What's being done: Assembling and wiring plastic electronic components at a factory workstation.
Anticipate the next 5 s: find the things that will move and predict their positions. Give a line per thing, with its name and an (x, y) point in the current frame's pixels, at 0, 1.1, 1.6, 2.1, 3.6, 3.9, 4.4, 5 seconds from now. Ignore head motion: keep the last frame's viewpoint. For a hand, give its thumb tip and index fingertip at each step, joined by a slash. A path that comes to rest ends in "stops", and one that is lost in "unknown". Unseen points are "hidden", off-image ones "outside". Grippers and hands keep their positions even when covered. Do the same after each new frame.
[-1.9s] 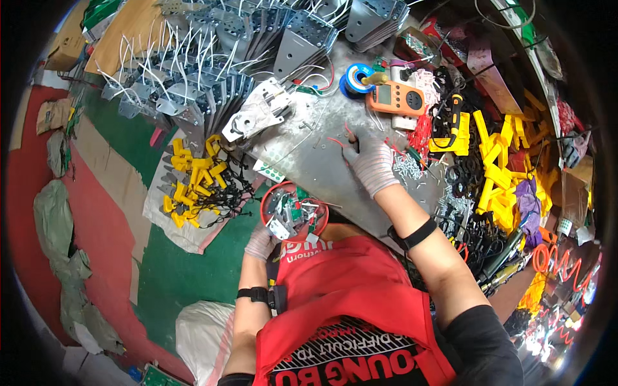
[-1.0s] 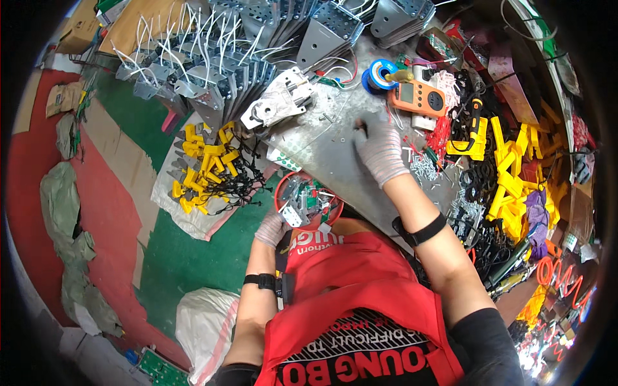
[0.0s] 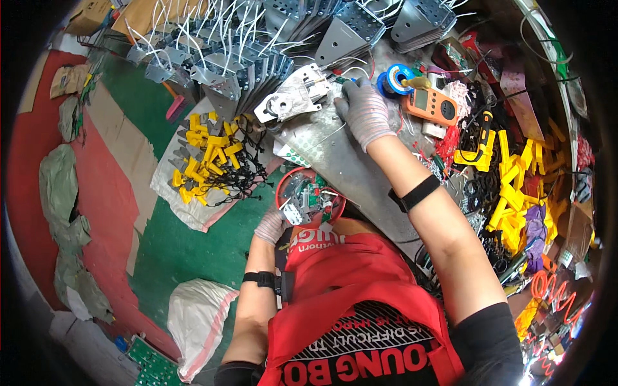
red plastic bowl of parts: (310, 198) (307, 196) (273, 234) (312, 194) (374, 180) stops
green circuit board with wires: (339, 79) (339, 79) (339, 79) (339, 79) (453, 180) (442, 174) (426, 183) (416, 200)
left hand: (298, 207)/(297, 190) (292, 207)/(291, 190) (254, 237)/(258, 220) (290, 200)/(293, 189) (428, 164)/(399, 131) (453, 184)/(430, 141) (426, 186)/(416, 150) (418, 212)/(414, 172)
right hand: (340, 99)/(346, 89) (343, 154)/(340, 148) (352, 172)/(350, 166) (371, 115)/(374, 103) (474, 190)/(456, 201) (453, 194)/(445, 190) (444, 180)/(438, 179) (413, 212)/(414, 191)

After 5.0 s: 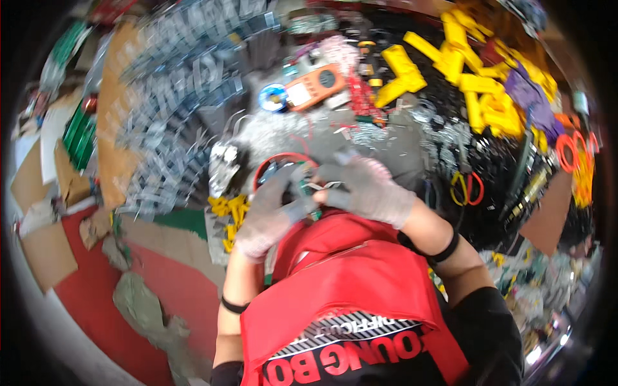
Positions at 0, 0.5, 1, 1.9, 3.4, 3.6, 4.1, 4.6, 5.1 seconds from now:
yellow and red handled scissors: (464, 178) (464, 178) (463, 177) (341, 193) (329, 183) (330, 182) (323, 181) (350, 176) (360, 177)
green circuit board with wires: (310, 193) (313, 198) (302, 161) (290, 155) (289, 155) (292, 154) (291, 154) (283, 187) (283, 187)
left hand: (317, 201)/(309, 167) (324, 210)/(330, 185) (307, 160)/(306, 141) (293, 161)/(288, 156) (289, 155)/(276, 140) (292, 155)/(281, 143) (290, 156)/(283, 148) (277, 193)/(266, 176) (244, 171)/(216, 149)
right hand: (319, 200)/(322, 179) (364, 198)/(368, 203) (461, 192)/(472, 172) (335, 204)/(341, 199) (323, 196)/(328, 189) (323, 196)/(328, 190) (315, 190)/(325, 190) (351, 201)/(338, 178) (356, 194)/(350, 176)

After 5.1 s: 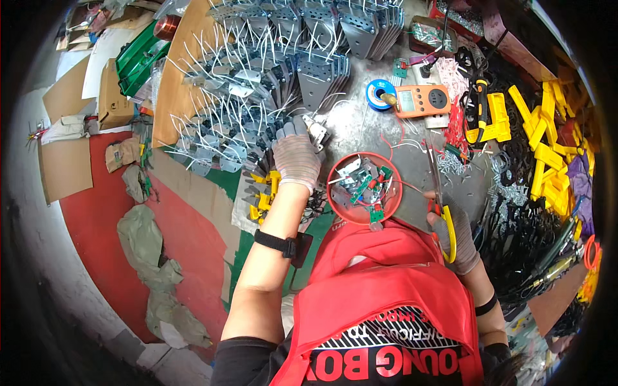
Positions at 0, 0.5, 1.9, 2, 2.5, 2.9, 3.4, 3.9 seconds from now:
yellow and red handled scissors: (441, 207) (424, 211) (418, 207) (413, 198) (413, 202) (408, 201) (401, 203) (462, 204)
metal bracket with white plastic assembly: (309, 135) (336, 152) (382, 175) (379, 169) (375, 173) (374, 174) (375, 173) (318, 145)
left hand: (320, 153)/(299, 120) (340, 171)/(323, 130) (375, 188)/(368, 155) (372, 183)/(364, 152) (362, 185)/(358, 152) (368, 193)/(359, 157) (376, 201)/(357, 160) (325, 158)/(304, 129)
right hand: (429, 220)/(428, 201) (413, 234)/(408, 208) (411, 213)/(412, 213) (405, 205)/(405, 207) (414, 198)/(397, 212) (408, 198)/(391, 210) (403, 191)/(385, 213) (452, 206)/(449, 196)

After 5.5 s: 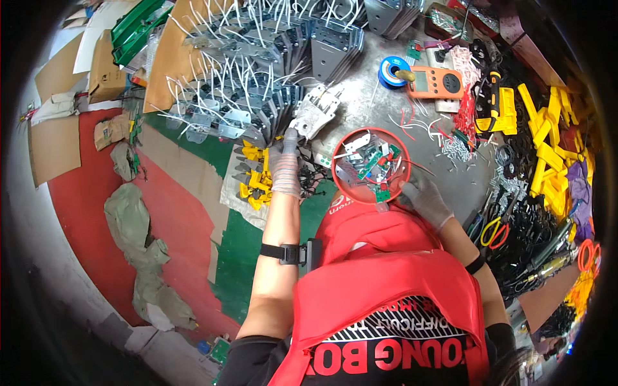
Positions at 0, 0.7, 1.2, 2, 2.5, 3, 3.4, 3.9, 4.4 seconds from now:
red plastic bowl of parts: (371, 165) (396, 152) (390, 152) outside hidden hidden hidden hidden hidden
left hand: (292, 127)/(294, 138) (386, 226)/(394, 197) (383, 181)/(383, 182) (176, 194)/(170, 183) (182, 183)/(182, 177) (201, 181)/(197, 172) (278, 182)/(277, 171) (292, 186)/(292, 184) (294, 182)/(290, 166)
right hand: (402, 183)/(401, 175) (428, 173)/(421, 172) (420, 197)/(427, 179) outside unknown

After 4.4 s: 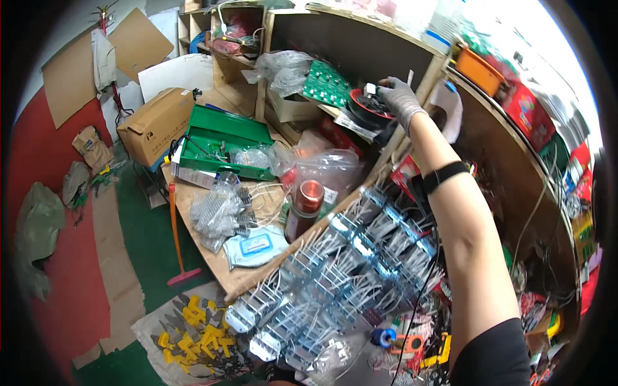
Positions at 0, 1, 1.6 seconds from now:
metal bracket with white plastic assembly: (338, 355) (322, 352) (315, 355)
left hand: outside/(269, 374) (298, 367)/(286, 365) (305, 366)/(288, 352)
right hand: (379, 93)/(384, 86) (346, 352)/(349, 342) (327, 350)/(335, 341)

